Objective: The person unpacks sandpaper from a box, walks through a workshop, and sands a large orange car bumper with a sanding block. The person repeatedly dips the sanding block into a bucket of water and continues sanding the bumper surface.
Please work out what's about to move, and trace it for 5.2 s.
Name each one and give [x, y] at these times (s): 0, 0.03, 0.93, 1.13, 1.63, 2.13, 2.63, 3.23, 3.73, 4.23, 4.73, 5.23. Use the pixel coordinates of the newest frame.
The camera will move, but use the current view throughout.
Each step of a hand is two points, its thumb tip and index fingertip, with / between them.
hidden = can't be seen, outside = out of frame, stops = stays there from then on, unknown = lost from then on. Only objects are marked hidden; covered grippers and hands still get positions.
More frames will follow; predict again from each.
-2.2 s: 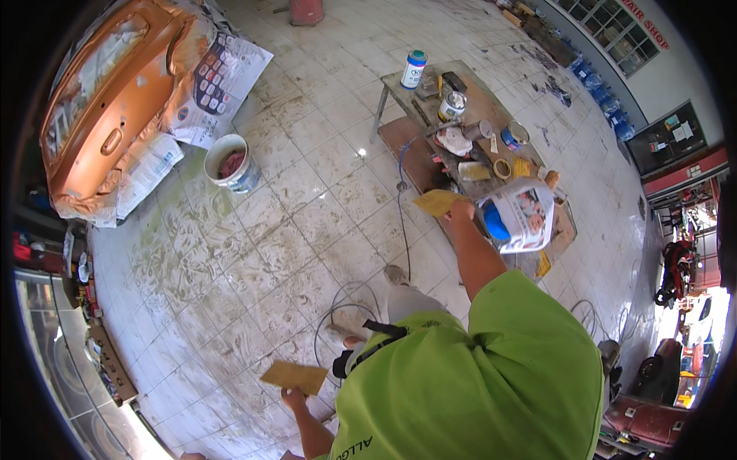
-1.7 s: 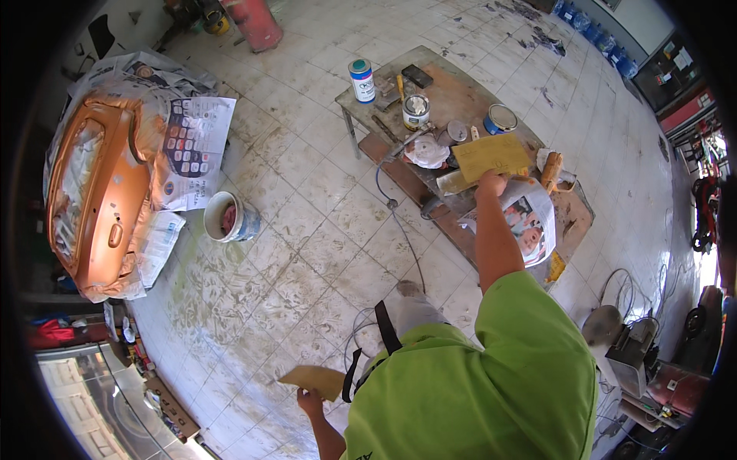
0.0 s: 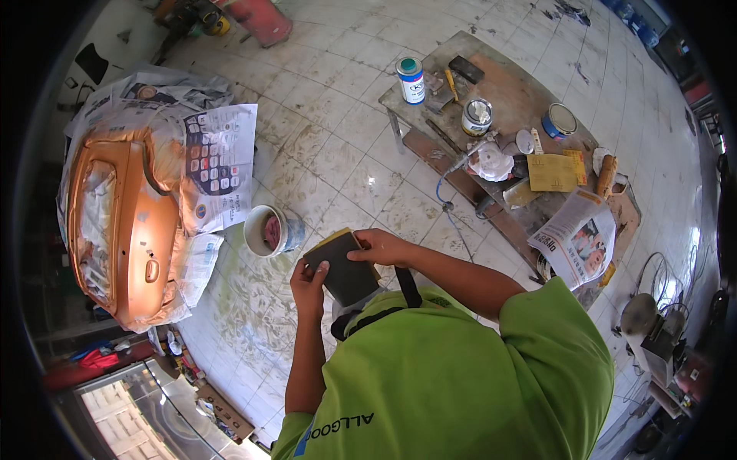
black sandpaper sheet with yellow back: [342, 268] [339, 261] [319, 70] [321, 56] [320, 4] outside outside outside outside [622, 13] [657, 37] hidden
left hand: [325, 265]/[318, 254] [321, 257]/[316, 249] [311, 69]/[312, 43] [318, 45]/[325, 35] outside outside outside outside outside [626, 13]/[629, 16] [656, 34]/[656, 33] unknown
right hand: [349, 258]/[345, 253] [347, 251]/[346, 247] [331, 76]/[335, 74] [331, 61]/[333, 61] outside outside outside outside outside [627, 19]/[628, 23] [662, 40]/[663, 41] unknown

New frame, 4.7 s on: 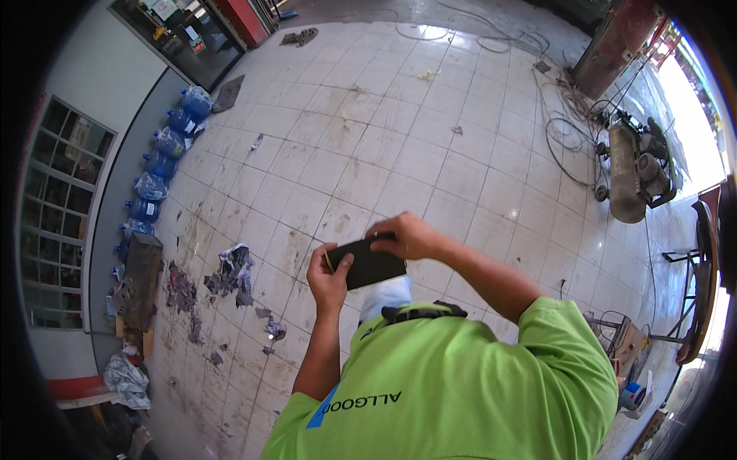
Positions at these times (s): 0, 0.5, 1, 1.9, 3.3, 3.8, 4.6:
black sandpaper sheet with yellow back: [367, 261] [390, 89] [381, 22] outside outside outside outside
left hand: [350, 257]/[335, 245] [379, 85]/[374, 75] [372, 21]/[369, 18] outside outside outside outside
right hand: [377, 249]/[369, 237] [409, 78]/[408, 73] [394, 16]/[391, 15] outside outside outside outside

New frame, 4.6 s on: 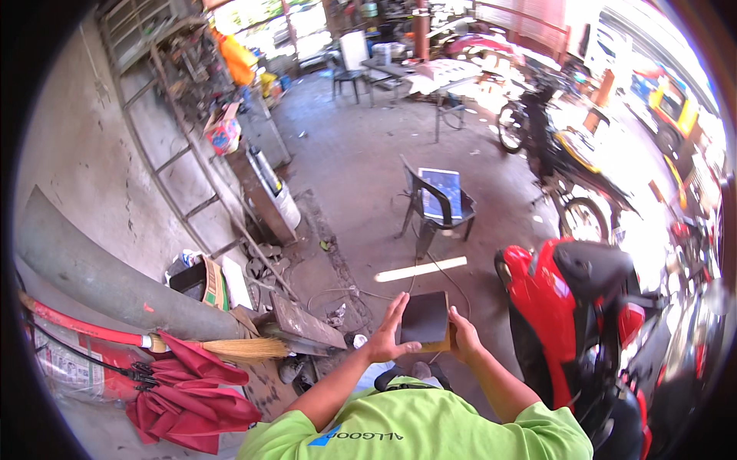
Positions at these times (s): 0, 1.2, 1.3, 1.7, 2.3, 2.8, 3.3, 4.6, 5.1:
black sandpaper sheet with yellow back: [425, 321] [327, 107] [321, 102] [319, 91] [329, 63] [286, 104] [275, 82] [305, 75] [317, 85]
green dish soap bottle: hidden hidden hidden hidden hidden hidden [231, 55] [216, 75] [245, 54]
left hand: [421, 346]/[406, 295] [327, 108]/[325, 109] [320, 104]/[317, 105] [319, 89]/[319, 94] [327, 57]/[328, 59] [289, 101]/[281, 108] [278, 77]/[274, 84] [301, 75]/[307, 77] [312, 84]/[321, 88]
right hand: [455, 306]/[432, 311] [330, 108]/[332, 109] [324, 100]/[326, 102] [324, 91]/[325, 90] [327, 65]/[331, 69] [311, 64]/[312, 66] [287, 59]/[287, 61] [206, 75]/[204, 74] [232, 52]/[232, 52]

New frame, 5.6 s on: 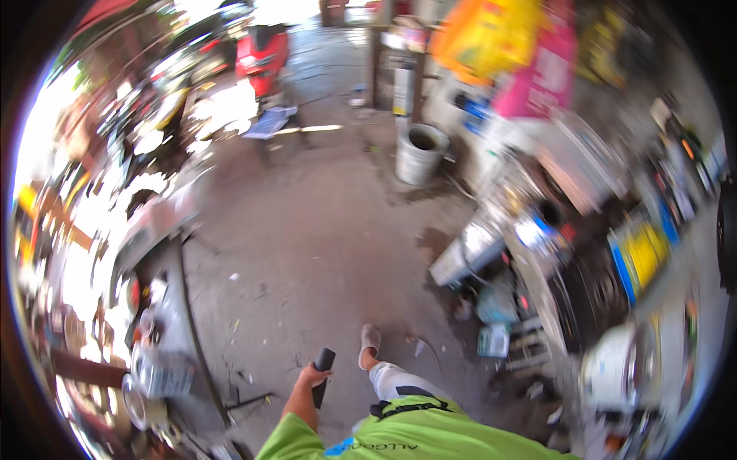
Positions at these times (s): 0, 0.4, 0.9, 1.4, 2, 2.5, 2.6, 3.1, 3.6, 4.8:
black sandpaper sheet with yellow back: [321, 376] [253, 338] [258, 268] [276, 129] [299, 64] [310, 44] [304, 53] [316, 42] [326, 32] [357, 18]
green dish soap bottle: [549, 344] [394, 164] [347, 148] [343, 80] [342, 40] [348, 33] [349, 32] [354, 28] [354, 21] [387, 7]
left hand: [333, 373]/[314, 367] [258, 325]/[245, 334] [265, 258]/[254, 270] [284, 120]/[275, 128] [303, 60]/[299, 64] [315, 43]/[312, 44] [308, 51]/[304, 52] [319, 40]/[314, 42] [329, 31]/[325, 33] [360, 17]/[357, 18]
right hand: [426, 378]/[438, 373] [409, 170]/[426, 171] [367, 157]/[378, 155] [373, 166]/[382, 168] [348, 56]/[355, 55] [343, 77]/[348, 78] [343, 77]/[348, 79] [358, 41]/[363, 42] [358, 33]/[362, 34] [390, 15]/[393, 16]

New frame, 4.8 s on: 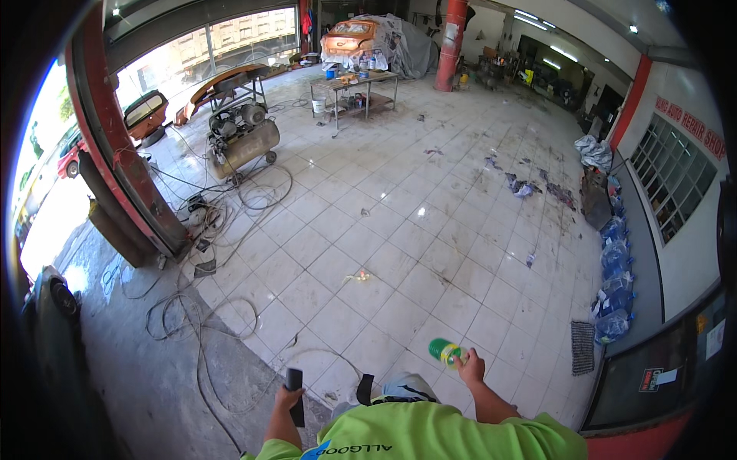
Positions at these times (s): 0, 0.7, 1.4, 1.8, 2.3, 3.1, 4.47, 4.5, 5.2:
black sandpaper sheet with yellow back: [295, 396] [293, 290] [279, 160] [281, 162] [278, 133] [262, 110] [273, 82] [274, 82] [291, 72]
green dish soap bottle: [447, 352] [416, 241] [355, 140] [337, 111] [323, 89] [306, 87] [304, 74] [305, 73] [314, 66]
left hand: [305, 390]/[288, 387] [303, 280]/[289, 292] [285, 154]/[275, 160] [286, 157]/[277, 166] [283, 129]/[277, 135] [268, 108]/[262, 113] [272, 81]/[272, 84] [273, 80]/[273, 83] [293, 70]/[294, 73]
right hand: [452, 358]/[467, 356] [418, 259]/[428, 256] [369, 157]/[377, 156] [353, 146]/[357, 148] [332, 101]/[337, 100] [307, 97]/[311, 98] [304, 82]/[308, 83] [305, 81]/[309, 81] [315, 72]/[318, 73]

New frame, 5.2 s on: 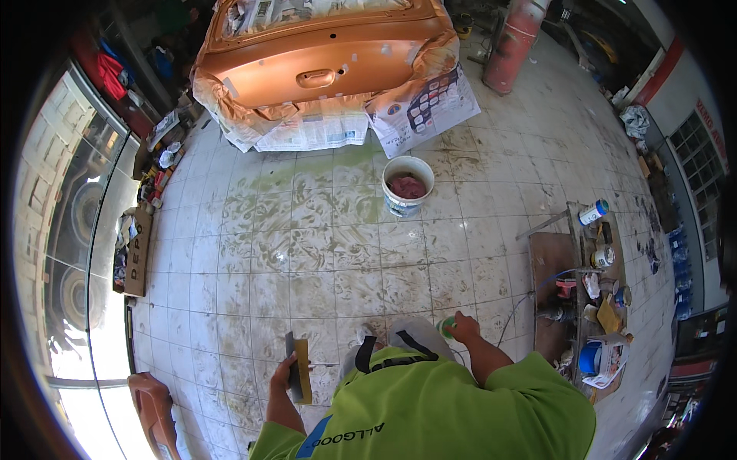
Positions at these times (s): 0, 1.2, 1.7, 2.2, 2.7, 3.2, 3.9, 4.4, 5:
black sandpaper sheet with yellow back: [298, 368] [300, 186] [300, 165] [309, 161] [327, 174] [332, 177] [331, 174] [347, 169] [393, 171]
green dish soap bottle: [448, 328] [329, 167] [319, 178] [326, 173] stops
pink rag: [407, 186] [407, 186] [407, 186] [407, 186] [407, 186] [400, 193] [390, 194] [393, 200] hidden
cream sanding block: hidden hidden hidden hidden hidden hidden [408, 185] [411, 188] [398, 162]
left hand: [294, 353]/[307, 358] [293, 177]/[308, 185] [292, 154]/[305, 157] [296, 151]/[316, 153] [318, 162]/[332, 170] [325, 163]/[338, 174] [323, 162]/[335, 171] [337, 157]/[354, 166] [389, 164]/[403, 170]
right hand: [445, 329]/[457, 319] [329, 173]/[335, 167] [318, 182]/[323, 176] [359, 162]/[361, 159] [389, 195]/[388, 198] [417, 186]/[420, 188] [393, 195]/[393, 196] [411, 191]/[416, 192] [393, 173]/[401, 168]

